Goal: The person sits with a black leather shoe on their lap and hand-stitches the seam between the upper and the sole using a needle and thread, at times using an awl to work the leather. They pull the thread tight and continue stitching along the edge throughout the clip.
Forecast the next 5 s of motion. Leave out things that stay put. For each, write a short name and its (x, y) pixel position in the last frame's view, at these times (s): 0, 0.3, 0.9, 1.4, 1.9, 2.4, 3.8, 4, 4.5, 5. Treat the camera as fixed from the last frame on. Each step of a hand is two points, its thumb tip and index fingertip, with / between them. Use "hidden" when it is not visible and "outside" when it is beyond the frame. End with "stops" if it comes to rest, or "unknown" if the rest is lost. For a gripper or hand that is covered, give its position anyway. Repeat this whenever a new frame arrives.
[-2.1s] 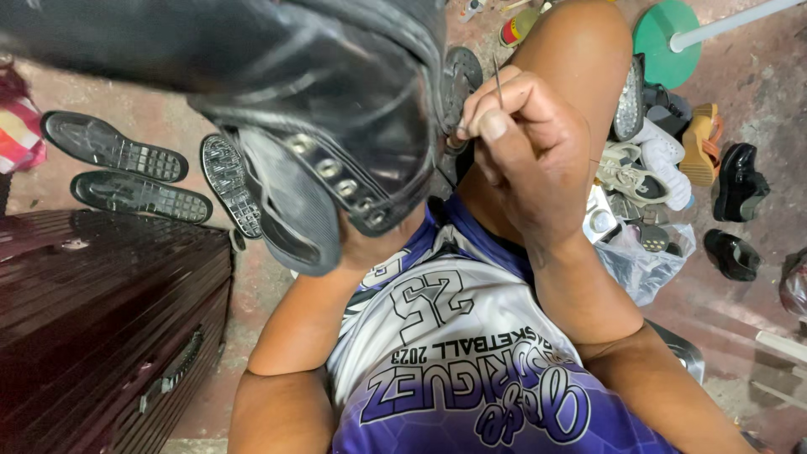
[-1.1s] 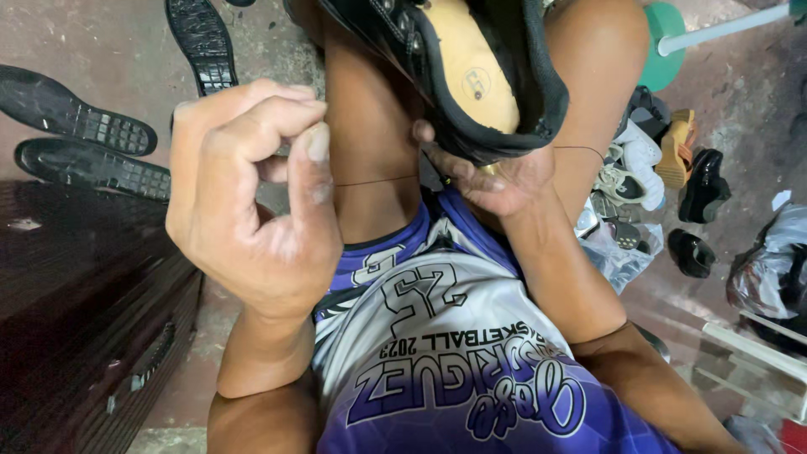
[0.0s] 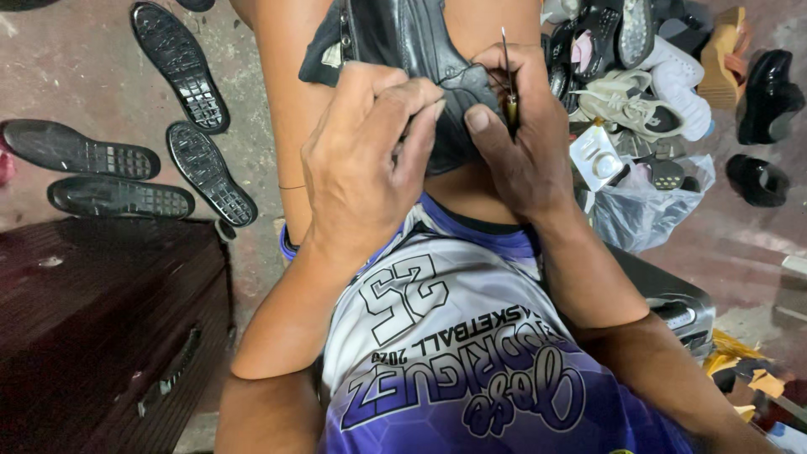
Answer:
black leather shoe: (410, 63) (426, 68) (453, 71) (434, 82) (423, 74) (401, 75) (416, 111) (417, 110) (419, 114) (416, 117)
wooden-handled stitching awl: (509, 88) (507, 74) (525, 51) (530, 75) (488, 112) (459, 106) (448, 91) (449, 91) (453, 94) (455, 94)
black stitching thread: (460, 73) (460, 57) (468, 63) (486, 56) (440, 100) (424, 107) (422, 101) (417, 100) (422, 103) hidden
left hand: (442, 105)/(430, 93) (418, 87)/(418, 81) (432, 100)/(430, 93) (421, 116)/(417, 101) (424, 117)/(420, 106) (417, 116)/(407, 106) (413, 105)/(406, 105) (402, 114)/(398, 106) (408, 114)/(404, 104) (403, 117)/(392, 121)
right hand: (470, 111)/(490, 71) (469, 95)/(492, 58) (506, 112)/(510, 54) (555, 93)/(521, 87) (473, 117)/(481, 100) (457, 114)/(458, 99) (462, 111)/(450, 104) (457, 110)/(450, 106) (464, 121)/(455, 110) (471, 128)/(459, 117)

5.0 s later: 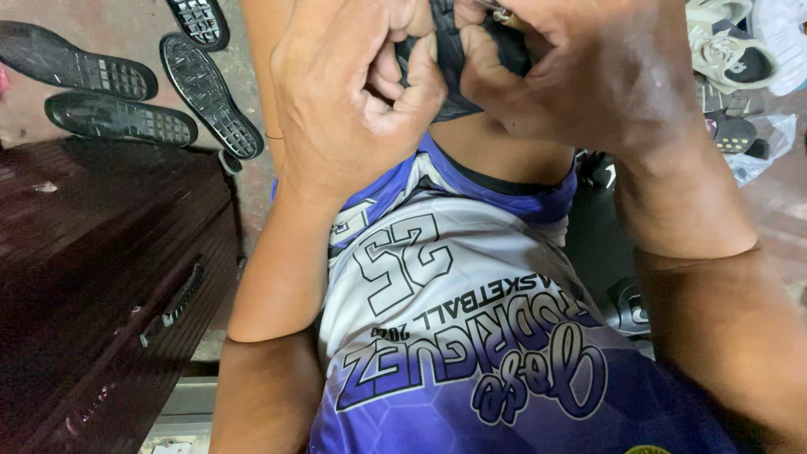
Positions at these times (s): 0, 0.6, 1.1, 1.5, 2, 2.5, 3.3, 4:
wooden-handled stitching awl: (499, 14) (499, 20) (519, 24) (587, 23) (470, 31) (484, 21) (481, 41) (484, 48)
left hand: (426, 44)/(412, 50) (429, 39)/(425, 37) (420, 54)/(402, 43) (421, 40)/(401, 36) (427, 42)/(389, 48) (430, 40)/(413, 36) (438, 51)/(423, 33) (437, 55)/(420, 40)
right hand: (513, 65)/(500, 48) (505, 57)/(498, 45) (499, 44)/(506, 37) (542, 42)/(557, 57) (491, 53)/(484, 35) (492, 46)/(481, 28) (499, 62)/(493, 47) (502, 66)/(498, 57)

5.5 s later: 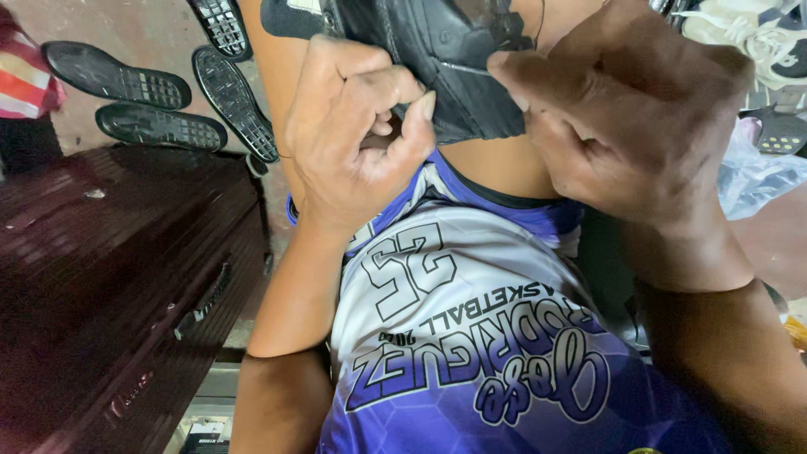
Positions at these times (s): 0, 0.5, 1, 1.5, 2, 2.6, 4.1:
black leather shoe: (422, 50) (420, 39) (423, 45) (423, 47) (417, 54) (415, 56) (530, 0)
wooden-handled stitching awl: hidden (574, 97) (559, 109) (542, 108) (494, 61) (530, 44) hidden
black stitching thread: (536, 28) (533, 1) (536, 8) (539, 8) (537, 12) (383, 132) hidden
left hand: (432, 90)/(411, 86) (430, 103)/(404, 88) (414, 94)/(401, 87) (415, 92)/(401, 88) (412, 94)/(398, 89) (343, 80)/(334, 70) (478, 44)/outside
right hand: (546, 92)/(514, 84) (526, 111)/(505, 96) (523, 120)/(497, 97) (511, 114)/(494, 99) (526, 113)/(525, 78) (464, 123)/(501, 19) outside

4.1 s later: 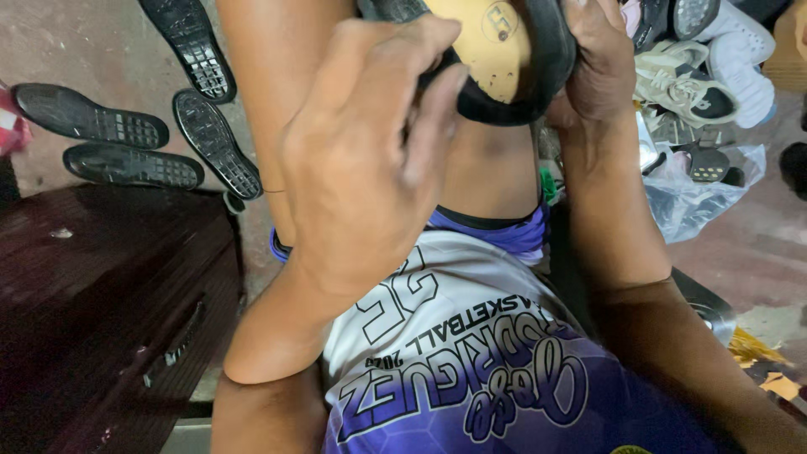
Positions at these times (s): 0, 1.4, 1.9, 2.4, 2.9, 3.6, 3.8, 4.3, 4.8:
black leather shoe: (485, 50) (387, 70) (380, 76) (386, 73) (373, 83) (345, 40) (350, 32) (365, 40) (372, 22)
wooden-handled stitching awl: hidden (489, 86) (487, 94) (468, 109) (502, 78) (565, 89) (490, 104) (547, 79) (480, 73)
black stitching thread: hidden hidden hidden hidden (458, 98) (480, 101) (480, 100) (480, 97) (488, 103)
left hand: (446, 77)/(437, 32) (389, 103)/(374, 112) (328, 87)/(323, 84) (408, 121)/(396, 87) (341, 108)/(349, 65) (333, 95)/(337, 49) (357, 92)/(358, 80) (362, 81)/(367, 49) (383, 68)/(376, 30)
right hand: (580, 0)/outside (440, 133)/(484, 73) (447, 113)/(473, 82) (445, 104)/(464, 93) (479, 97)/(481, 62) (513, 97)/(512, 76) (443, 102)/(464, 84) (493, 81)/(508, 67) (477, 77)/(496, 65)

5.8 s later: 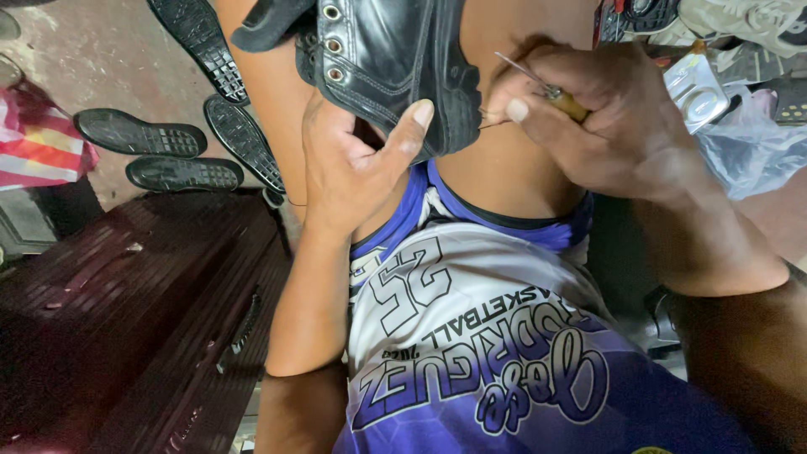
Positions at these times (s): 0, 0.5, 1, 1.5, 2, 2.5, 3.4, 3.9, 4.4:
black leather shoe: (385, 63) (383, 79) (379, 79) (377, 83) (383, 74) (411, 83) (405, 64) (381, 93) (392, 104)
wooden-handled stitching awl: (555, 95) (545, 76) (494, 98) (474, 96) (609, 63) (797, 17) hidden hidden hidden
black stitching thread: (494, 124) (515, 98) (486, 110) (484, 111) (510, 87) (547, 54) (552, 115) (570, 104) (569, 107)
left hand: (423, 108)/(404, 87) (398, 114)/(393, 91) (388, 118)/(387, 103) (391, 120)/(387, 107) (399, 121)/(397, 86) (386, 194)/(409, 103) (423, 156)/(408, 154) (373, 138)/(365, 124) (330, 167)/(329, 182)
right hand: (514, 103)/(510, 108) (551, 87)/(552, 70) (499, 91)/(487, 83) (495, 91)/(488, 90) unknown

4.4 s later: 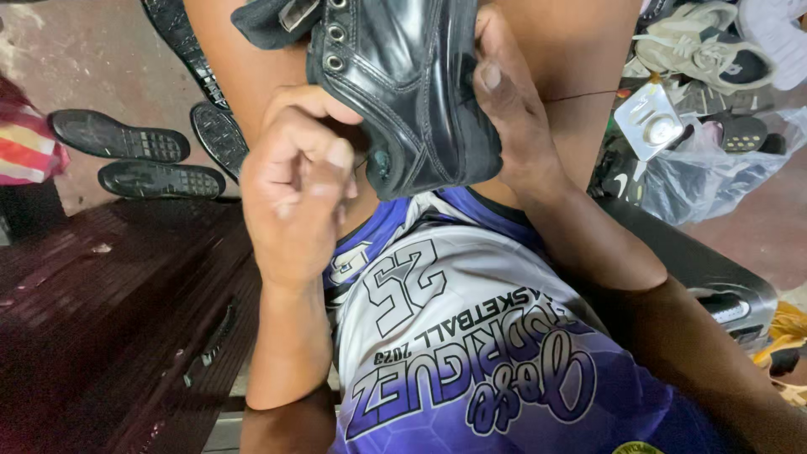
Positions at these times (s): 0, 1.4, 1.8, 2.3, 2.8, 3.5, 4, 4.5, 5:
black leather shoe: (403, 88) (379, 127) (379, 131) (403, 131) (422, 124) (421, 136) (418, 138) stops
wooden-handled stitching awl: hidden (545, 135) (472, 172) (477, 162) (484, 153) (482, 150) (482, 149) (486, 149) (479, 152)
black stitching thread: (574, 96) (522, 109) (517, 113) (528, 114) (532, 116) (524, 123) (298, 189) (299, 187) (310, 185)
left hand: (337, 147)/(334, 163) (385, 176)/(388, 158) (392, 187)/(396, 178) (415, 181)/(417, 187) (432, 184)/(429, 171) (431, 175)/(437, 155) (424, 165)/(420, 151) (388, 176)/(387, 176) (416, 177)/(412, 172)
right hand: (491, 68)/(442, 48) (545, 143)/(540, 132) (498, 180)/(474, 164) (515, 174)/(490, 155) (531, 178)/(497, 148) (503, 174)/(481, 155) (509, 161)/(491, 148) (504, 160)/(497, 149) (495, 162)/(493, 155)

